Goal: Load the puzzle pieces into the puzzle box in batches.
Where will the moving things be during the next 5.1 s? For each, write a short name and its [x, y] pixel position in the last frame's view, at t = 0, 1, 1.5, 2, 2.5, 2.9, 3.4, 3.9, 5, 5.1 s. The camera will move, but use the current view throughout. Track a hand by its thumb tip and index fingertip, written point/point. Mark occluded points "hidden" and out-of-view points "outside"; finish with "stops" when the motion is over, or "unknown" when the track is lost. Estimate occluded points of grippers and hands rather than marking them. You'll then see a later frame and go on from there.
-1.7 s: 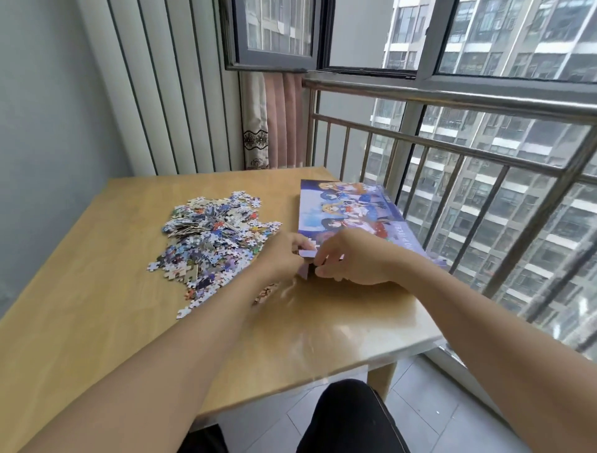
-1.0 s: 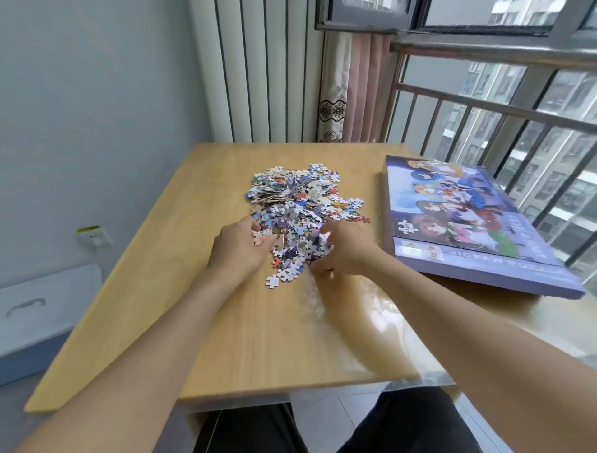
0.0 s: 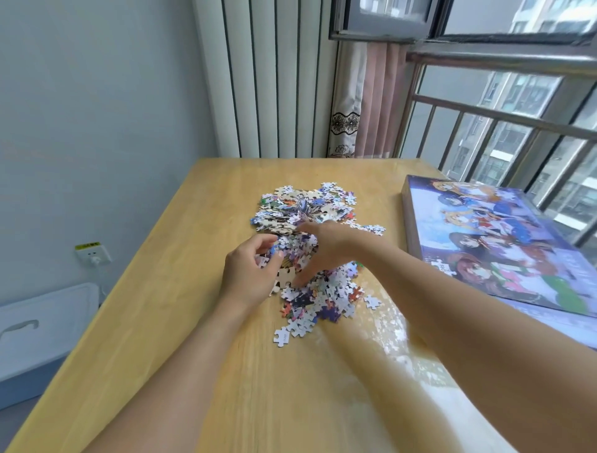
purple puzzle box: [494, 243] [494, 243] [494, 243] [494, 243] [494, 243] [494, 243] [494, 243] [497, 231] [537, 198] [532, 190]
handful of puzzle pieces: hidden hidden hidden [312, 250] [346, 240] [366, 259] [424, 269] [540, 281] [580, 218] [578, 216]
left hand: [279, 250]/[276, 236] [282, 249]/[280, 238] [283, 248]/[280, 238] [274, 244]/[271, 237] [272, 243]/[273, 236] [323, 242]/[323, 233] [362, 255]/[371, 246] [471, 292]/[473, 293] [521, 168]/[518, 181] [518, 162]/[509, 176]
right hand: [292, 283]/[298, 225] [302, 282]/[306, 237] [336, 259]/[328, 234] [305, 285]/[305, 244] [329, 243]/[331, 235] [352, 246]/[349, 247] [432, 235]/[403, 259] [570, 246]/[509, 255] outside/[588, 178] outside/[581, 182]

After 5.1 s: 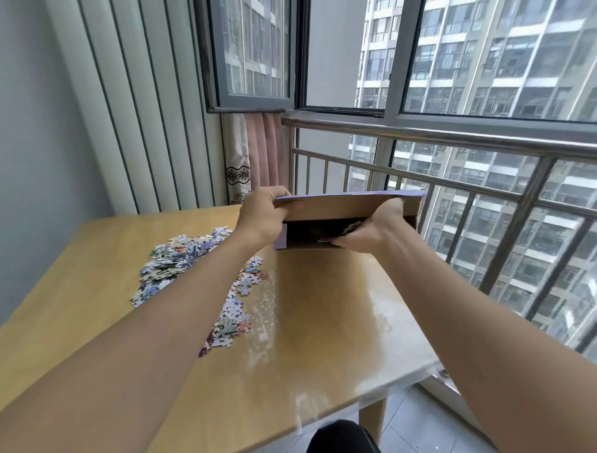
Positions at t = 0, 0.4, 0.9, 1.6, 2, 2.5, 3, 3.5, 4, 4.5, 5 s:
purple puzzle box: [347, 215] [350, 215] [352, 227] [339, 256] stops
handful of puzzle pieces: [347, 229] [330, 238] hidden hidden hidden hidden hidden hidden hidden hidden hidden
handful of puzzle pieces: hidden hidden hidden hidden hidden hidden hidden [207, 285] [221, 274] [237, 269] [307, 264]
left hand: [299, 202]/[295, 211] [301, 201]/[297, 210] [301, 213]/[300, 220] [282, 308]/[280, 299] [181, 274]/[166, 263] [179, 292]/[162, 273] [176, 291]/[162, 275] [166, 281]/[162, 277] [166, 283]/[164, 278] [198, 280]/[195, 271] [274, 310]/[288, 296]
right hand: [387, 201]/[345, 208] [363, 219]/[360, 228] [330, 276]/[323, 249] [266, 283]/[255, 283] [220, 275]/[243, 247] [189, 306]/[212, 280] [197, 321]/[197, 283] [206, 296]/[207, 279] [217, 266]/[213, 274] [233, 254]/[224, 265] [301, 248]/[297, 255]

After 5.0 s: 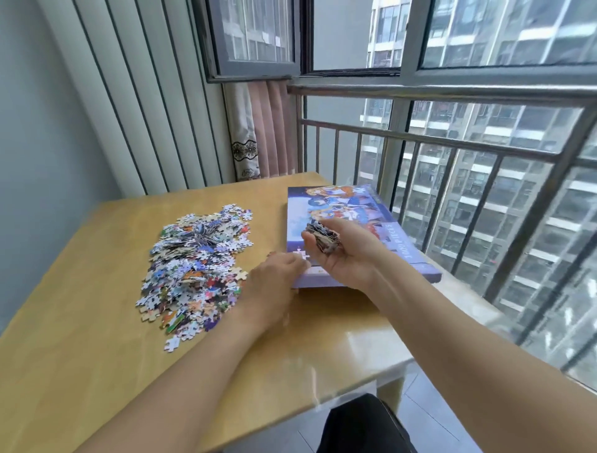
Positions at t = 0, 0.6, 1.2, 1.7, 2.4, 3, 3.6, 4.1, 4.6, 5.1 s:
purple puzzle box: [353, 229] [364, 205] [372, 189] [371, 178] [384, 196] [369, 224] [360, 235] stops
handful of puzzle pieces: [323, 236] [354, 227] [359, 206] [351, 204] hidden hidden hidden hidden hidden hidden
left hand: [289, 286]/[304, 271] [297, 197]/[302, 199] [311, 175]/[309, 188] [309, 168]/[309, 176] [322, 180]/[321, 188] [324, 262]/[333, 261] [202, 256]/[197, 248] [156, 258]/[157, 255] [175, 265]/[171, 258] [183, 267]/[183, 262]
right hand: [316, 220]/[312, 228] [343, 210]/[333, 218] [419, 161]/[371, 168] [390, 151]/[369, 170] [336, 243]/[342, 228] [334, 302]/[341, 301] [275, 252]/[280, 252] [209, 266]/[226, 231] [191, 290]/[194, 246] [192, 282]/[198, 243]

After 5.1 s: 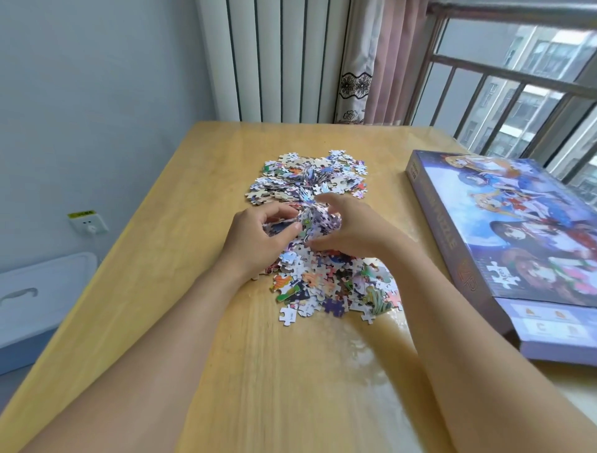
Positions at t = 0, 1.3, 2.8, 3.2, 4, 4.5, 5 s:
purple puzzle box: [508, 234] [508, 234] [508, 234] [508, 234] [532, 189] [548, 185] [554, 168]
handful of puzzle pieces: [315, 220] [320, 214] [371, 231] [508, 237] outside outside outside
left hand: [298, 222]/[299, 215] [302, 210]/[299, 201] [315, 207]/[316, 213] [453, 336]/[462, 270] [555, 154]/[529, 154] [583, 145]/[566, 136] [582, 125]/outside
right hand: [307, 242]/[315, 195] [320, 209]/[319, 210] [358, 214]/[360, 219] [485, 209]/[478, 217] outside outside outside

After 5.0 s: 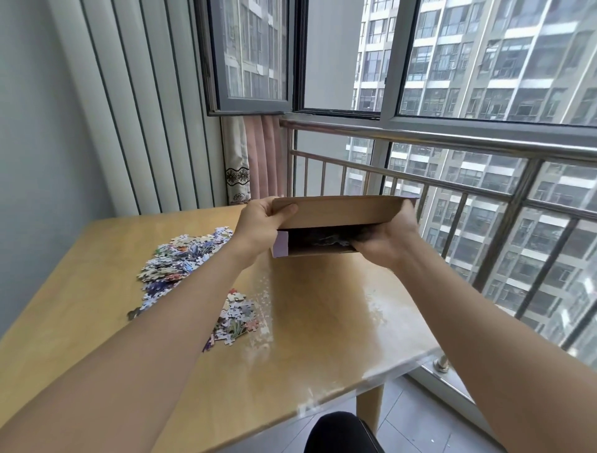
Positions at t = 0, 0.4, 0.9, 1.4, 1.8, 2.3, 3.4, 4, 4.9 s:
purple puzzle box: [340, 220] [347, 239] [331, 260] stops
handful of puzzle pieces: hidden hidden hidden hidden [186, 313] [189, 303] [196, 292] [206, 293] [287, 295]
left hand: [295, 207]/[298, 203] [300, 227]/[305, 225] [259, 289]/[265, 274] [171, 299]/[143, 291] [167, 308]/[163, 286] [184, 316]/[178, 287] [205, 308]/[185, 278] [216, 299]/[202, 281] [276, 342]/[276, 297]
right hand: [394, 195]/[348, 206] [341, 247]/[330, 248] [264, 283]/[262, 278] [196, 356]/[237, 304] [177, 341]/[202, 295] [194, 317]/[204, 298] [198, 283]/[198, 286] [205, 277]/[201, 284] [284, 267]/[283, 277]

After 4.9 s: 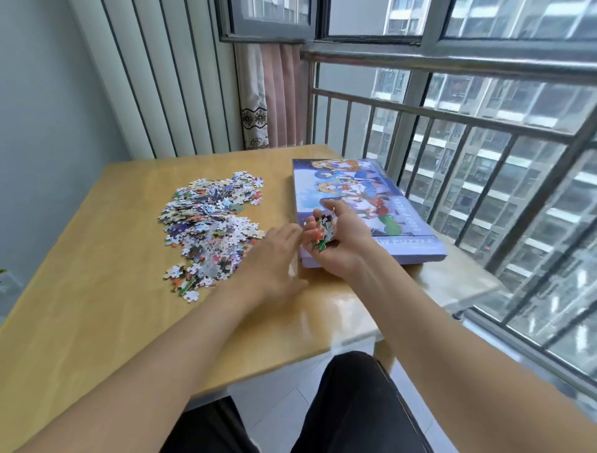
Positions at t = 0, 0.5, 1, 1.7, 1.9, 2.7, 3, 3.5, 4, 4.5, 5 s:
purple puzzle box: [359, 204] [372, 186] [385, 178] [379, 155] [381, 160] [355, 192] [369, 202] stops
pile of puzzle pieces: [210, 229] [210, 229] [210, 229] [210, 229] [210, 229] [210, 229] [210, 229] [210, 229] [210, 229] [210, 217] [200, 238]
handful of puzzle pieces: [324, 231] [400, 213] [394, 189] [356, 171] [356, 171] hidden hidden hidden hidden hidden hidden
left hand: [306, 280]/[305, 237] [320, 179]/[328, 179] [346, 151]/[349, 154] [332, 125]/[331, 133] [335, 128]/[334, 135] [320, 217]/[329, 218] [280, 228]/[290, 209] [180, 209]/[167, 214] [170, 166]/[173, 167] [203, 172]/[213, 177] [195, 191]/[204, 202]
right hand: [317, 204]/[317, 214] [382, 185]/[381, 199] [408, 177]/[395, 169] [404, 150]/[392, 156] [387, 178]/[371, 179] [352, 250]/[345, 245] [300, 251]/[290, 234] [244, 217]/[263, 213] [242, 159]/[253, 165] [213, 182]/[211, 183] [220, 228]/[223, 204]

